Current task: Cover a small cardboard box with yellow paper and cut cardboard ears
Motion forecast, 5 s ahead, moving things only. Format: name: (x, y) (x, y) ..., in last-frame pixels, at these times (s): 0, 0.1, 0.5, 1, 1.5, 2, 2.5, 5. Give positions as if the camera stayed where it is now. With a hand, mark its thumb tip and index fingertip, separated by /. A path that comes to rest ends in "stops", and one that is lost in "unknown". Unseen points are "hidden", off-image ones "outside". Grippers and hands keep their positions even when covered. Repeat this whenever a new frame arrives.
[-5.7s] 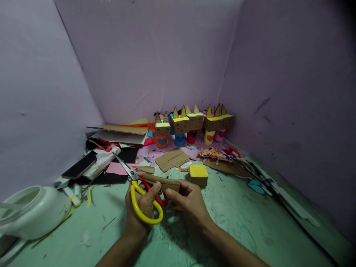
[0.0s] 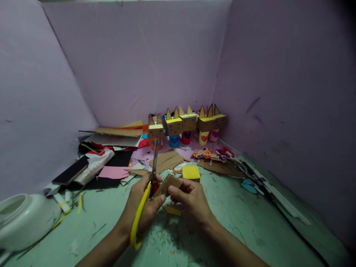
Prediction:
scissors with red and yellow handles: (150, 188) (153, 186) (154, 188) (154, 190) (155, 192) (156, 196) (158, 199) (157, 201)
brown cardboard piece: (167, 187) (171, 183) (189, 167) (182, 171) (178, 172) (165, 183) (162, 182) (176, 181)
right hand: (168, 187)/(169, 189) (174, 182)/(174, 183) (197, 166)/(196, 164) (190, 169)/(189, 166) (185, 172)/(184, 170) (172, 182)/(170, 179) (170, 181)/(169, 178) (173, 184)/(176, 185)

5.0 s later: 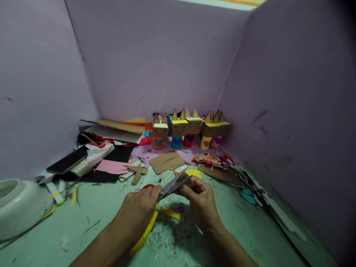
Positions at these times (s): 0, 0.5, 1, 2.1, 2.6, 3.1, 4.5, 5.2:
scissors with red and yellow handles: (157, 201) (157, 201) (157, 201) (149, 188) (146, 191) (144, 186) (141, 191) (142, 190)
brown cardboard piece: (181, 183) (185, 182) (180, 184) (176, 188) (170, 191) stops
right hand: (178, 186)/(180, 187) (180, 186)/(182, 184) (176, 189)/(179, 190) (173, 188)/(174, 188) (167, 194)/(165, 192) (165, 202)/(167, 209) (172, 187)/(170, 191) (174, 188)/(170, 196)

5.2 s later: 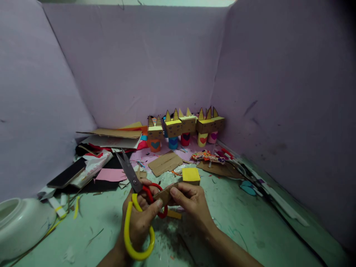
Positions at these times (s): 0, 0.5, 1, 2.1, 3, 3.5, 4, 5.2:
right hand: (170, 189)/(167, 198) (170, 190)/(168, 200) (183, 170)/(166, 190) (164, 196)/(164, 196) (168, 187)/(167, 191) (166, 188)/(166, 191) stops

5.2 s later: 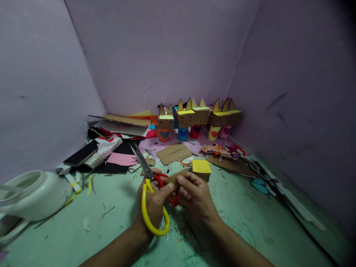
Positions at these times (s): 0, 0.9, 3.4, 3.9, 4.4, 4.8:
scissors with red and yellow handles: (151, 182) (150, 182) hidden hidden (164, 190) (151, 172)
brown cardboard piece: (176, 179) (175, 181) (186, 184) (185, 184) (183, 181) (182, 183)
right hand: (176, 176)/(177, 178) (175, 179)/(175, 179) (189, 178)/(184, 185) (190, 180)/(187, 188) (188, 177)/(187, 183) (186, 178)/(181, 178)

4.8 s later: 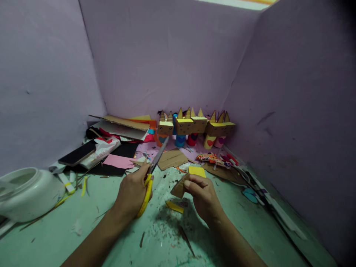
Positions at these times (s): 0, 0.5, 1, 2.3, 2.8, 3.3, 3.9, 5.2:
scissors with red and yellow handles: (149, 176) (132, 171) (128, 175) stops
brown cardboard piece: (180, 188) (175, 191) (172, 187) (174, 186) (177, 191) (172, 184) (173, 183) (180, 187)
left hand: (151, 178)/(153, 170) (128, 180)/(130, 169) (173, 195)/(167, 200) (173, 194)/(164, 198) (174, 194)/(166, 200) (169, 190)/(167, 197) (165, 184)/(164, 178) (157, 177)/(159, 180)
right hand: (184, 183)/(179, 183) (179, 185)/(177, 189) (173, 186)/(172, 189) (172, 195)/(175, 185) (178, 184)/(180, 185) (191, 174)/(190, 173) (179, 179)/(174, 175) (179, 177)/(177, 180)

